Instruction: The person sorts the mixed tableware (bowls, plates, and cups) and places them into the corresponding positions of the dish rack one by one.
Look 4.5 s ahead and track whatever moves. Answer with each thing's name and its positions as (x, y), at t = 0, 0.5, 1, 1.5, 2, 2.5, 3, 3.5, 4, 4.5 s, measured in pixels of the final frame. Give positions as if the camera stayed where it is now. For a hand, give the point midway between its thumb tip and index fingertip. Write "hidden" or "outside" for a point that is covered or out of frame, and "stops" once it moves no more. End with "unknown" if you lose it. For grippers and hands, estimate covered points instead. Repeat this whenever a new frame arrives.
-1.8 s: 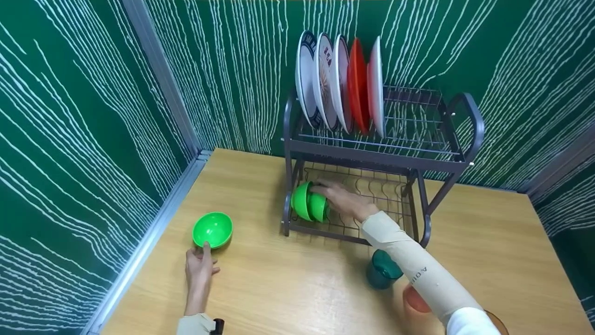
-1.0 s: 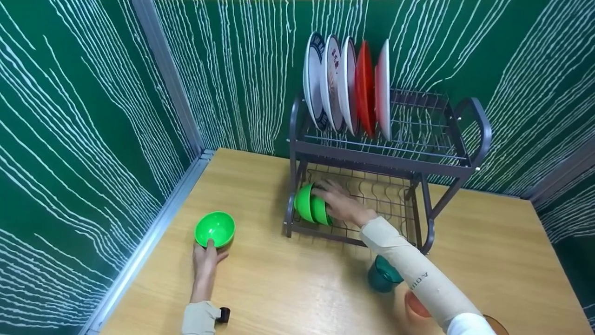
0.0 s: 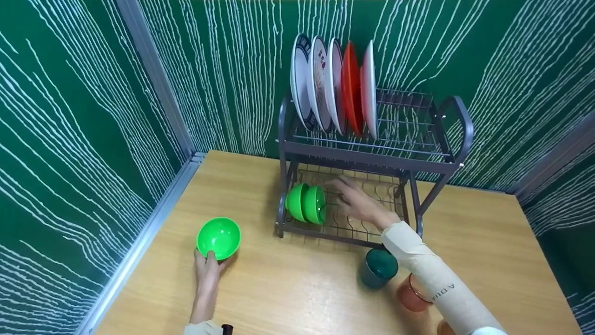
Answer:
green plastic bowl: (218, 238) (246, 244) (280, 251) (310, 256) (324, 257) (330, 256) (341, 237) (351, 207) (344, 195) (336, 195)
left hand: (219, 243) (243, 245) (276, 246) (306, 245) (321, 245) (329, 243) (327, 243) (316, 250) (309, 253) (308, 263)
right hand: (340, 190) (342, 196) (336, 208) (330, 223) (331, 235) (339, 235) (351, 217) (368, 190) (361, 181) (349, 183)

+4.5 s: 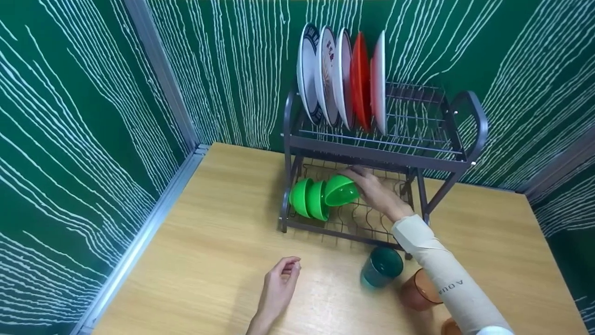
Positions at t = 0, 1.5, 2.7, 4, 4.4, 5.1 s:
green plastic bowl: (341, 191) (331, 206) (332, 206) (335, 203) stops
left hand: (312, 260) (310, 263) (309, 266) (387, 263) (399, 261) (396, 256)
right hand: (355, 179) (344, 197) (344, 199) (403, 232) (409, 246) (413, 251)

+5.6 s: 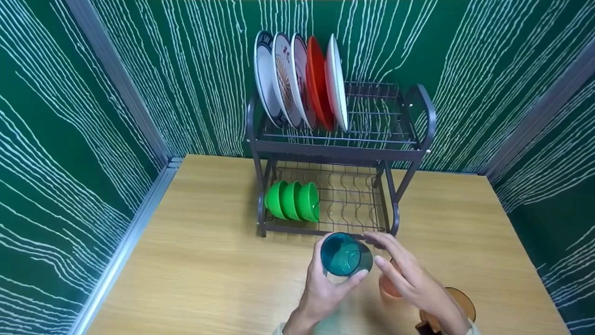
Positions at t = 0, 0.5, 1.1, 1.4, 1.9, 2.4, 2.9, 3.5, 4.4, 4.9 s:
teal translucent cup: (345, 255) (351, 270) (356, 262) (350, 259) (342, 249) (338, 229) (349, 205) (346, 187) (322, 169) (301, 166)
left hand: (361, 249) (369, 263) (359, 262) (357, 258) (350, 251) (338, 239) (330, 240) (329, 253) (363, 276) (376, 281)
right hand: (382, 244) (382, 251) (383, 240) (373, 237) (355, 230) (351, 213) (361, 192) (358, 174) (331, 150) (311, 146)

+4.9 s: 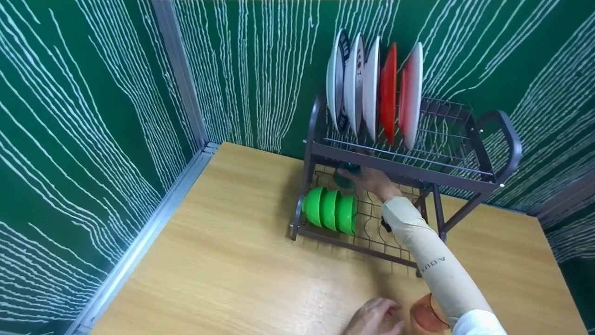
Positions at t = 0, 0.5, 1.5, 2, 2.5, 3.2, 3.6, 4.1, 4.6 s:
teal translucent cup: (346, 175) (333, 174) stops
pink translucent cup: (427, 315) (427, 315) (427, 315) (427, 315) (446, 307) (433, 305) (417, 302) (390, 291) (375, 281)
left hand: (413, 313) outside (445, 304) (447, 303) (464, 306) (452, 303) (438, 300) (412, 288) (397, 278)
right hand: (359, 156) (346, 156) (342, 166) (348, 155) (359, 158) (390, 170) (398, 190) (403, 216) (398, 244)

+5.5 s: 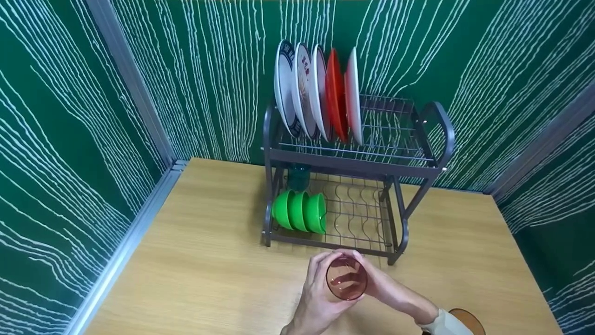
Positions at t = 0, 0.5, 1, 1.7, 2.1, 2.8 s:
pink translucent cup: (346, 278) (348, 280) (352, 284) (353, 263) (355, 257) (357, 235)
left hand: (363, 273) (363, 277) (365, 281) (365, 277) (353, 268) (345, 267)
right hand: (355, 253) (355, 256) (355, 259) (366, 243) (366, 243) (367, 225)

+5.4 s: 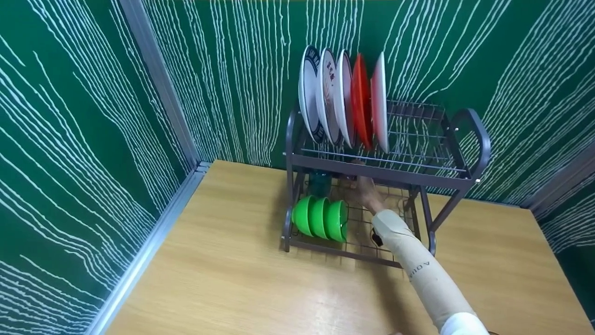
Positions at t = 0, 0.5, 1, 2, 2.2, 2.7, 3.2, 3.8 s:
right hand: (362, 167) (362, 171) (377, 183) (404, 227) (408, 229) (416, 236) (426, 245) (433, 249)

